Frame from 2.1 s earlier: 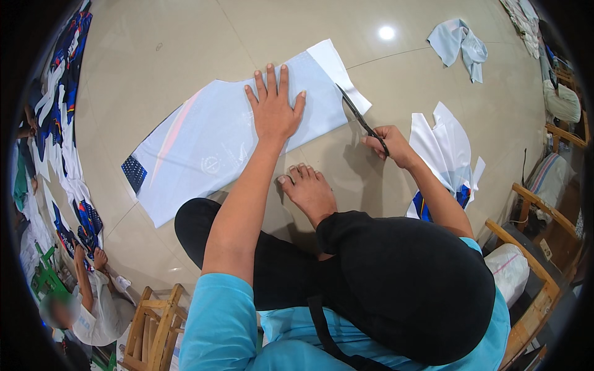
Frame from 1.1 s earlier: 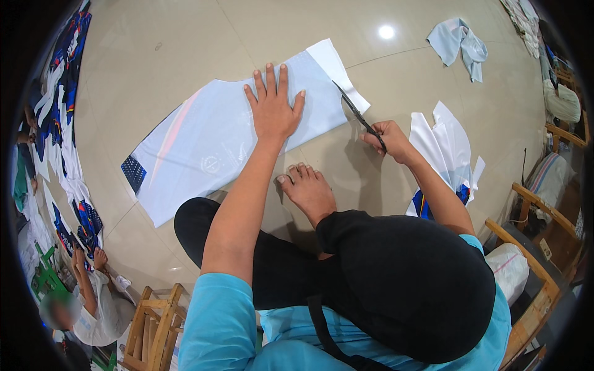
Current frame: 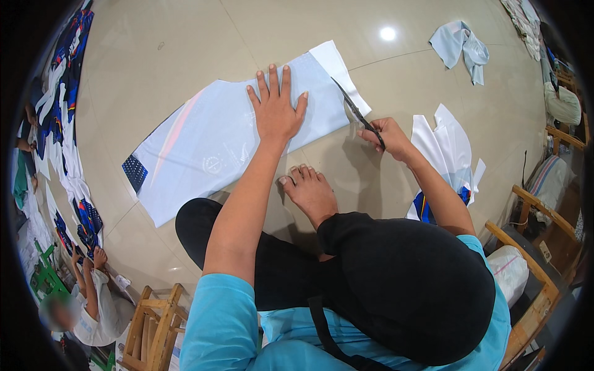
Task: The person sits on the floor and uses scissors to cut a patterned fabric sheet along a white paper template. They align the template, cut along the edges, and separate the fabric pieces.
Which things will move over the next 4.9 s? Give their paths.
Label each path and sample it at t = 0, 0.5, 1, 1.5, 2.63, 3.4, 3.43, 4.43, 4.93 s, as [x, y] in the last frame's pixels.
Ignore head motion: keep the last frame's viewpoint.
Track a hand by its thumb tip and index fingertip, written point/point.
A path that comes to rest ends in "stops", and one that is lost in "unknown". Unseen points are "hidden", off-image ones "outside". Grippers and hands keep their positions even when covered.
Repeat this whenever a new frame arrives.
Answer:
black scissors: [357, 112] [354, 108] [353, 106] [350, 101] [347, 96] [344, 93] [344, 94] [340, 87] [342, 87]
right hand: [358, 133]/[370, 139] [355, 128]/[367, 135] [354, 127]/[366, 133] [351, 122]/[364, 129] [345, 116]/[362, 123] [343, 111]/[357, 119] [342, 112]/[357, 120] [340, 105]/[358, 112] [342, 106]/[358, 111]

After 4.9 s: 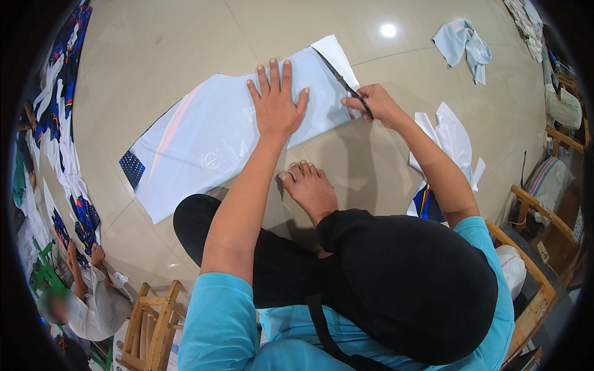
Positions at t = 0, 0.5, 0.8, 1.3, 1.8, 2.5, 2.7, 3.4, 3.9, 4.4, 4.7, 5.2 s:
black scissors: [343, 83] [342, 79] [342, 78] [351, 69] [364, 97] [422, 251] [427, 276] [416, 264] [429, 278] [417, 270] [421, 286] [421, 286]
pale blue fabric panel: [232, 130] [232, 130] [232, 130] [232, 130] [215, 135] [301, 124] [295, 119] [491, 87] [513, 104] stops
white sheet with blue printed panels: [452, 157] [452, 157] [452, 157] [452, 157] [452, 157] [452, 157] [452, 157] [452, 157] [452, 157] [452, 157] [452, 157] [441, 168]
wide white fabric offcut: [343, 70] [343, 70] [343, 70] [343, 70] [358, 101] [428, 271] [446, 292] stops
right hand: [343, 102]/[359, 107] [342, 97]/[356, 103] [342, 98]/[356, 103] [345, 89]/[360, 96] [358, 111]/[363, 101] [372, 260]/[379, 259] [377, 254]/[384, 254] [371, 238]/[380, 236] [371, 251]/[385, 251] [370, 255]/[377, 250] [382, 243]/[383, 235] [430, 191]/[435, 190]

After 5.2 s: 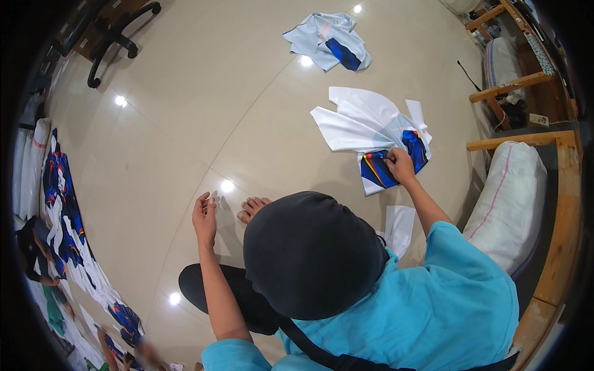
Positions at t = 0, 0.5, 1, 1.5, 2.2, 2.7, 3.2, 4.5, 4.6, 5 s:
white sheet with blue printed panels: [373, 135] [329, 152] [246, 173] [214, 177] [218, 202] [191, 177] [178, 188] [200, 173] [197, 167] [177, 152]
narrow white fabric scrap: [418, 118] [418, 118] [428, 125] [378, 215] hidden hidden hidden hidden hidden hidden
left hand: [212, 199]/[210, 192] [296, 191]/[293, 168] [174, 205]/[171, 201] [176, 224]/[167, 216] [218, 214]/[204, 193] [176, 214]/[184, 211] [100, 256]/[102, 264] [121, 228]/[116, 228] [122, 215]/[115, 216] [163, 216]/[143, 217]
right hand: [387, 161]/[391, 157] [318, 191]/[323, 184] [412, 145]/[417, 134] [389, 226]/[390, 225] [193, 201]/[192, 189] [193, 117]/[192, 91] [253, 70]/[249, 65] [220, 60]/[226, 66] [217, 58]/[226, 57] [235, 101]/[234, 82]

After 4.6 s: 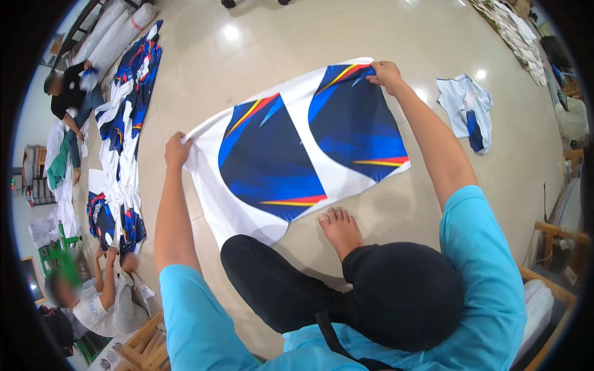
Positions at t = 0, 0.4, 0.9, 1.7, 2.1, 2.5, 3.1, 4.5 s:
white sheet with blue printed panels: [299, 148] [290, 125] [294, 146] stops
left hand: [193, 142]/[184, 138] [234, 169]/[212, 157] [243, 203]/[221, 185] [326, 198]/[315, 175] [340, 201]/[329, 181] [358, 209]/[354, 198] [343, 188]/[354, 192] [330, 196]/[335, 193]
right hand: [369, 64]/[375, 67] [363, 111]/[370, 93] [388, 142]/[399, 125] [329, 221]/[331, 211] [326, 221]/[329, 206] [362, 222]/[363, 210] [369, 207]/[362, 214] [350, 221]/[355, 230]

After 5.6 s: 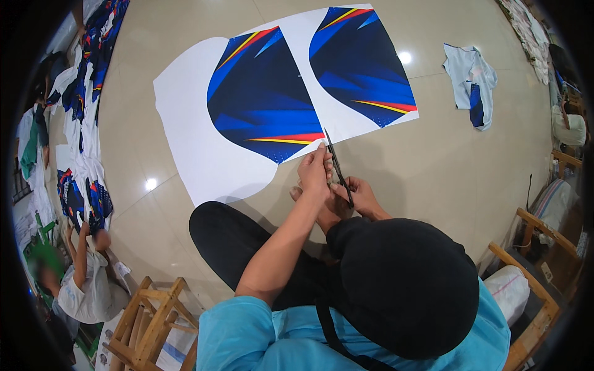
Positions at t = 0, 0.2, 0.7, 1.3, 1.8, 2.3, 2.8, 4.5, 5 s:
black scissors: [338, 169] [336, 168] [337, 168] [337, 168] [335, 158] [334, 155] [334, 155] [329, 144] [324, 128]
right hand: [333, 185]/[342, 192] [332, 185]/[341, 192] [333, 185]/[342, 192] [335, 186]/[343, 192] [332, 177]/[340, 186] [331, 172]/[339, 181] [332, 175]/[338, 182] [324, 158]/[336, 170] [320, 142]/[331, 155]

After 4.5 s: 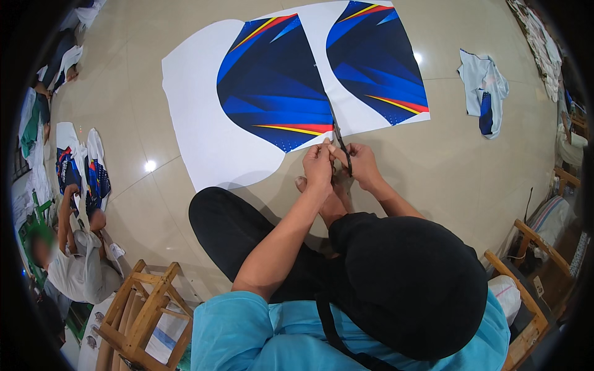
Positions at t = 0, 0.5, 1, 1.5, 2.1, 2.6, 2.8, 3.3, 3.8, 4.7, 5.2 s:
black scissors: [338, 134] [335, 117] [334, 116] [334, 115] [330, 104] [330, 104] [330, 101] [327, 94] [328, 90] [326, 86] [322, 74]
right hand: [332, 147]/[343, 160] [329, 131]/[340, 145] [328, 129]/[339, 142] [328, 130]/[338, 142] [323, 117]/[336, 130] [323, 118]/[337, 130] [322, 113]/[336, 128] [320, 106]/[333, 119] [319, 102]/[333, 116] [317, 98]/[331, 109] [313, 85]/[328, 101]

